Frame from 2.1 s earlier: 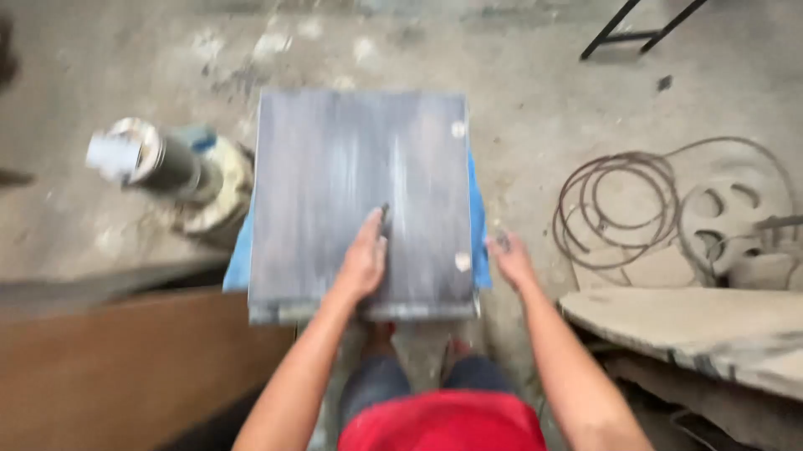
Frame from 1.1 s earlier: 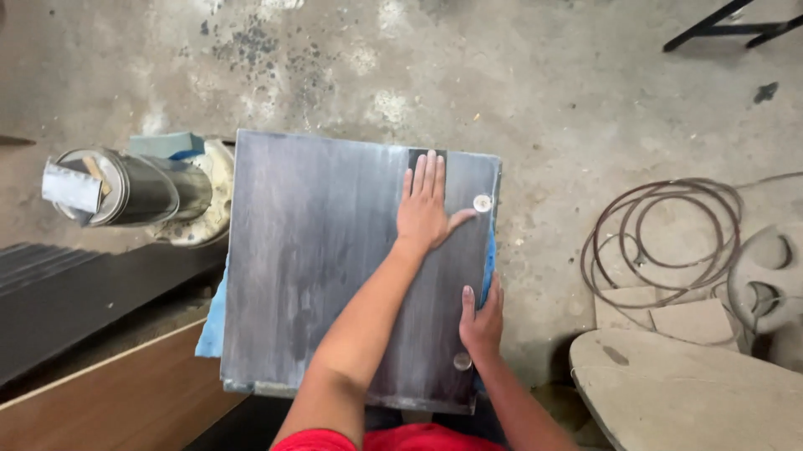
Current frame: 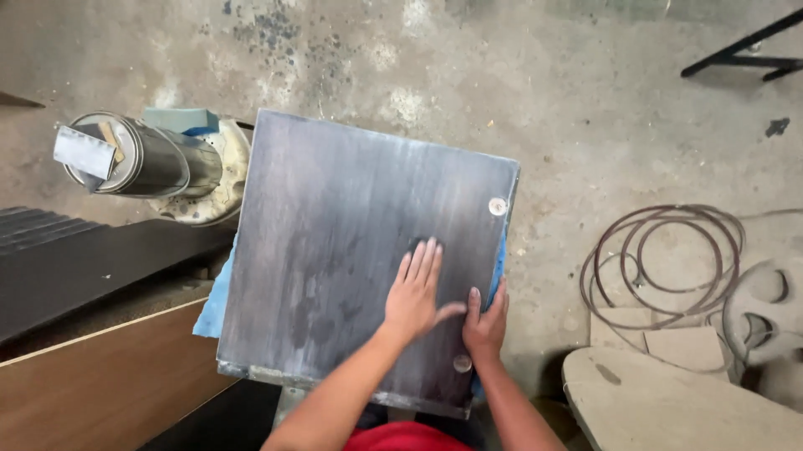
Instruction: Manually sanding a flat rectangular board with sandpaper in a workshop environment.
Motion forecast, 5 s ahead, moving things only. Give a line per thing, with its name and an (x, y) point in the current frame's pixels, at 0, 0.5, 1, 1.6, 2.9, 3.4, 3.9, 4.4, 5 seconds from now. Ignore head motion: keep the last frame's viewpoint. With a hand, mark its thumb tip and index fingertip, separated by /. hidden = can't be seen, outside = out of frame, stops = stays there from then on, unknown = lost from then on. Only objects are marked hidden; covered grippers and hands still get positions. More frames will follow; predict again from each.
small dark piece of sandpaper: (424, 249) (408, 290) (414, 266) (411, 253) (422, 182) (420, 177) (408, 226) (407, 214) (410, 158)
left hand: (466, 317)/(439, 251) (444, 360)/(420, 292) (446, 340)/(426, 271) (444, 322)/(423, 255) (457, 248)/(433, 183) (459, 242)/(431, 178) (444, 296)/(422, 227) (435, 282)/(423, 214) (448, 224)/(426, 159)

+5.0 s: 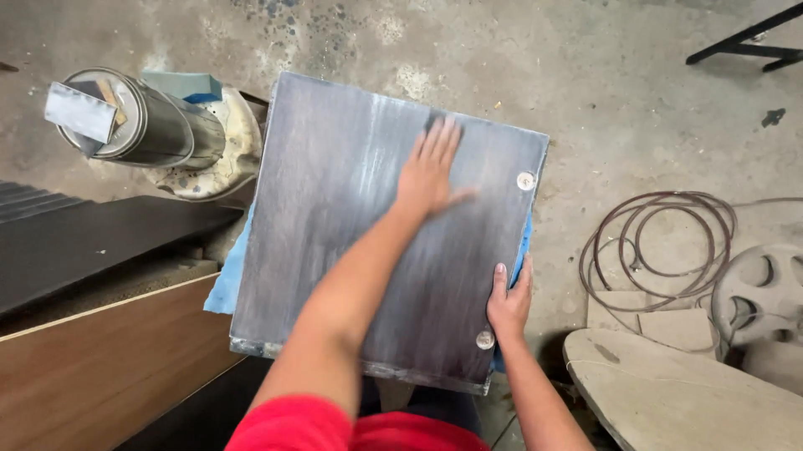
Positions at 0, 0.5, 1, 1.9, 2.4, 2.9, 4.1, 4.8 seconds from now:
small dark piece of sandpaper: (442, 127) (439, 172) (436, 172) (420, 173) (392, 219) (374, 265) (372, 205) (395, 106)
left hand: (479, 196)/(458, 127) (473, 241)/(451, 174) (471, 239)/(450, 170) (455, 235)/(433, 167) (433, 276)/(407, 213) (419, 329)/(383, 263) (408, 270)/(387, 204) (438, 167)/(408, 106)
right hand: (499, 268)/(526, 256) (499, 267)/(526, 256) (498, 268)/(525, 256) (498, 269)/(526, 258) (501, 268)/(527, 256) (499, 267)/(530, 255) (474, 239)/(506, 219) (475, 239)/(506, 219)

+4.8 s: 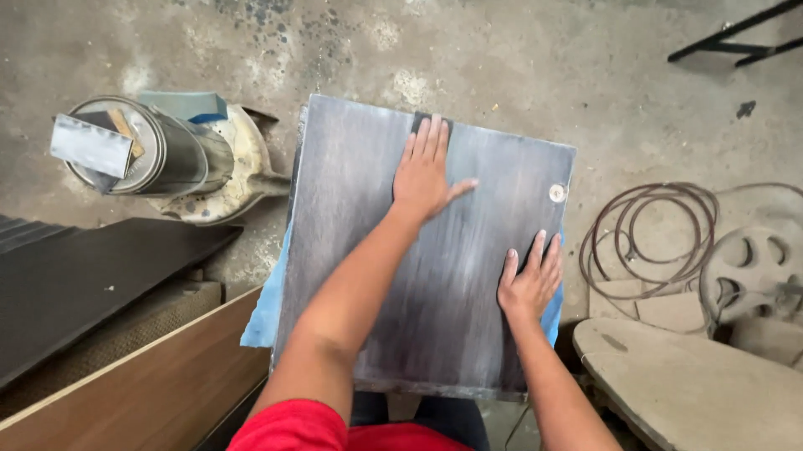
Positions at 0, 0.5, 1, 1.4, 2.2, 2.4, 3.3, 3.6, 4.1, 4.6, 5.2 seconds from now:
small dark piece of sandpaper: (432, 128) (436, 142) (424, 209) (436, 123) (405, 245) (406, 207) (410, 126) (400, 165) (409, 123) (399, 182) (401, 186)
left hand: (477, 187)/(444, 126) (483, 210)/(449, 143) (466, 280)/(437, 210) (483, 189)/(448, 125) (449, 313)/(416, 244) (450, 271)/(416, 205) (463, 191)/(422, 126) (449, 224)/(408, 164) (462, 190)/(419, 122) (440, 252)/(410, 183) (438, 261)/(413, 189)

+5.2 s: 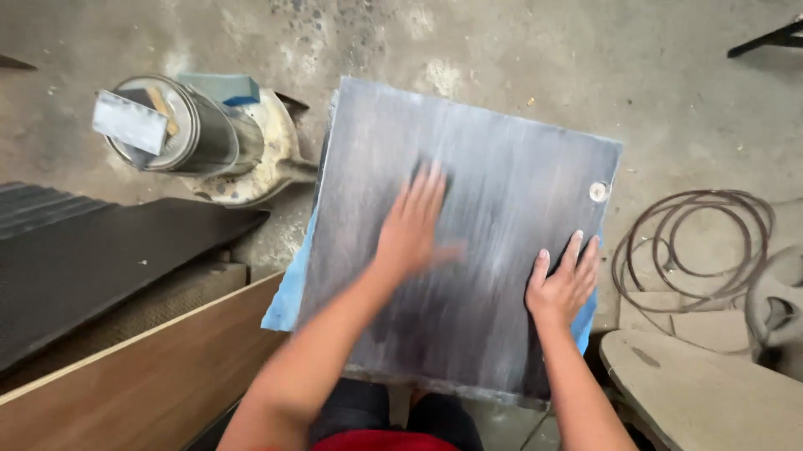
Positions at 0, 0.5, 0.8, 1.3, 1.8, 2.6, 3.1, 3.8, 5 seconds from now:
small dark piece of sandpaper: (430, 174) (433, 127) (403, 208) (413, 128) (412, 97) (399, 93) (387, 111) (377, 133) (357, 101)
left hand: (465, 255)/(443, 177) (477, 204)/(443, 128) (448, 273)/(417, 206) (460, 195)/(424, 126) (465, 164)/(424, 98) (454, 139)/(407, 85) (442, 171)/(394, 107) (423, 196)/(385, 130) (414, 159)/(366, 98)

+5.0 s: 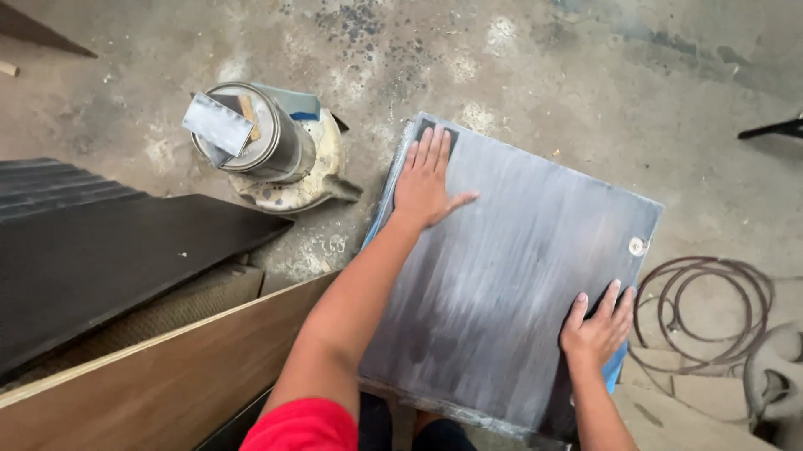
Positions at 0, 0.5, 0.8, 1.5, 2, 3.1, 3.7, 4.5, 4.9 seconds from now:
small dark piece of sandpaper: (437, 135) (431, 128) (422, 166) (444, 115) (388, 261) (410, 230) (431, 220) (415, 330) (471, 224)
left hand: (479, 194)/(445, 134) (474, 188)/(441, 125) (462, 226)/(430, 160) (482, 178)/(455, 115) (421, 334)/(400, 261) (448, 288)/(426, 228) (467, 277)/(445, 219) (444, 403)/(430, 328) (501, 288)/(481, 224)

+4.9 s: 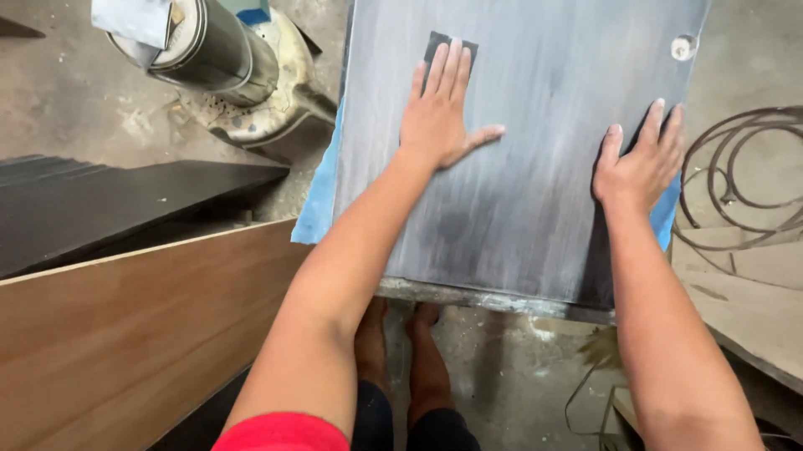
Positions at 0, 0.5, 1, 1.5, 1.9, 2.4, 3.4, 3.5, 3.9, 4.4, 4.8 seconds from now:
small dark piece of sandpaper: (450, 54) (455, 94) (463, 130) (475, 145) (479, 243) (487, 242) (500, 200) (479, 271) (481, 276) (484, 224) (521, 121)
left hand: (506, 130)/(465, 52) (507, 170)/(470, 92) (512, 212)/(478, 129) (522, 228)/(494, 144) (477, 289)/(497, 243) (514, 333)/(507, 243) (515, 290)/(521, 203) (488, 366)/(499, 280) (483, 366)/(498, 284) (499, 319)/(497, 229) (561, 211)/(533, 121)

